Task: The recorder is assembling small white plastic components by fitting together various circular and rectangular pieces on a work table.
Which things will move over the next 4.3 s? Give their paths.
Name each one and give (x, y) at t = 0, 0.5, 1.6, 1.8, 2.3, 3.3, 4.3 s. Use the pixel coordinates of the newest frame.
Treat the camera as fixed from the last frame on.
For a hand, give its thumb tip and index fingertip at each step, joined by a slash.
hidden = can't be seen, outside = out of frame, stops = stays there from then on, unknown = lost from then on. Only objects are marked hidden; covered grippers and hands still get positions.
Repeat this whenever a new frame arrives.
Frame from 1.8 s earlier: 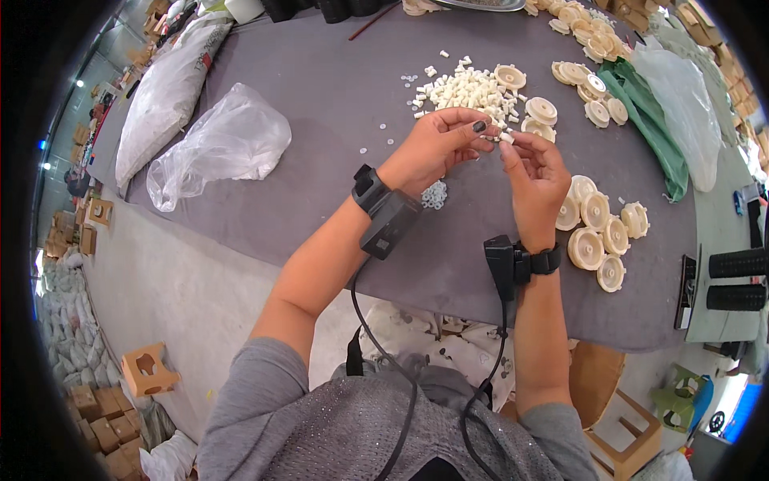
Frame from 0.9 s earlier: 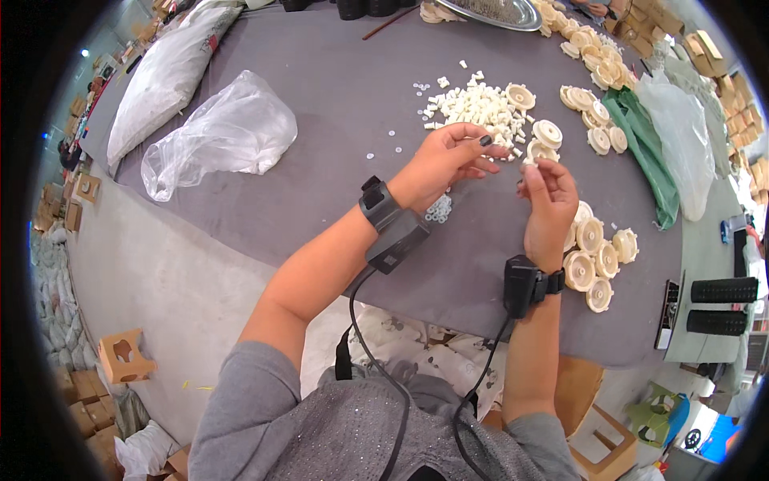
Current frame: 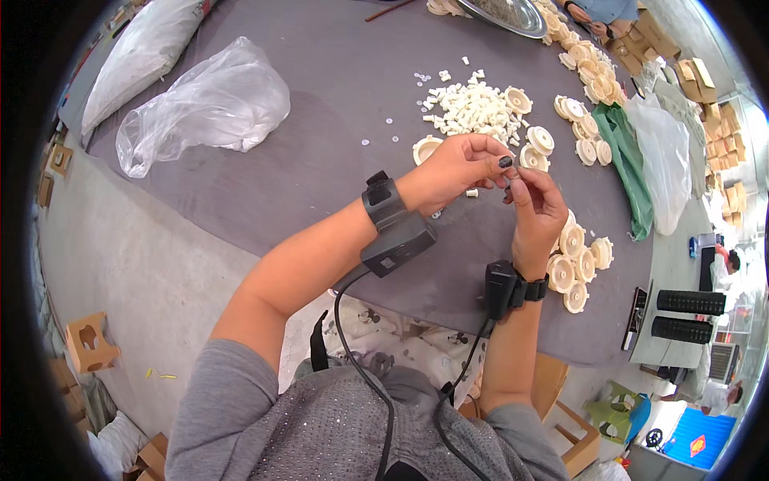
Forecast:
small metal spring: (513, 171) (516, 175) (620, 62) (659, 65) (652, 64) (629, 63) (633, 53)
left hand: (508, 162)/(510, 163) (508, 172)/(512, 168) (618, 62)/(614, 56) (654, 66)/(652, 58) (653, 63)/(647, 54) (629, 60)/(625, 51) (635, 54)/(628, 46)
right hand: (513, 183)/(518, 172) (517, 182)/(522, 174) (476, 168)/(471, 163) (476, 168)/(470, 161) (471, 174)/(465, 167) (459, 182)/(455, 179) (444, 172)/(441, 172)

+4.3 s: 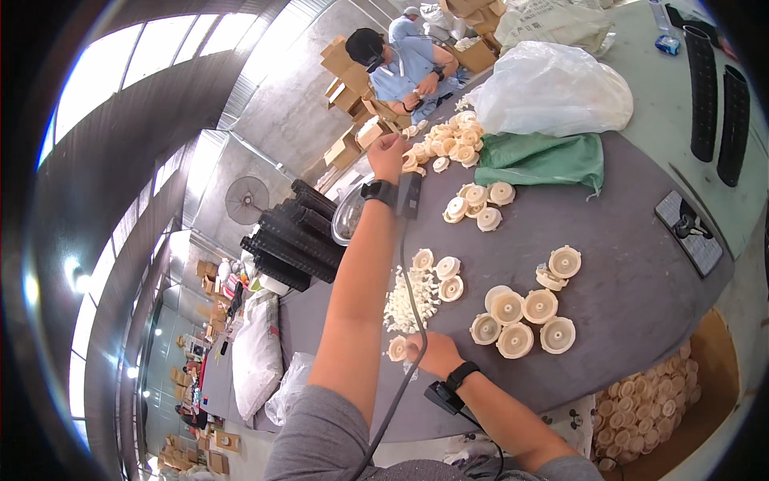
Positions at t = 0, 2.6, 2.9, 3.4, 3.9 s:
small metal spring: (402, 136) (352, 230) (327, 245) (311, 243) (371, 199)
left hand: (400, 138)/(398, 138) (343, 227)/(341, 228) (327, 247)/(325, 247) (308, 249)/(307, 245) (372, 205)/(369, 201)

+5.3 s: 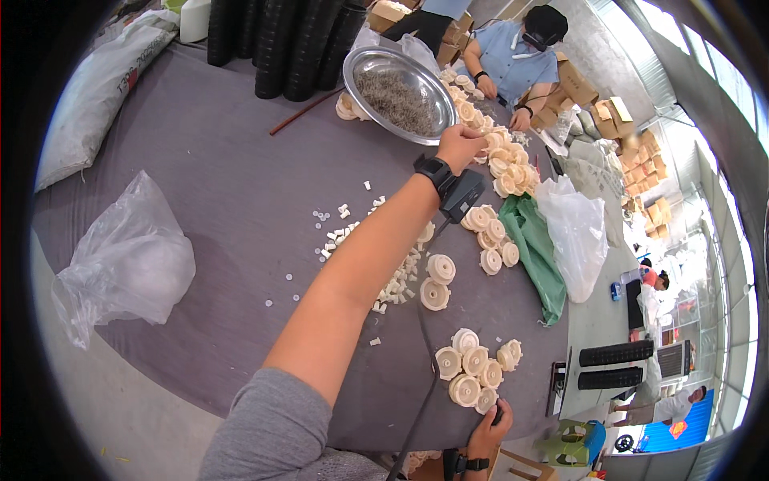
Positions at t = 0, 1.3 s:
left hand: (484, 143)/(478, 140) (467, 257)/(468, 257)

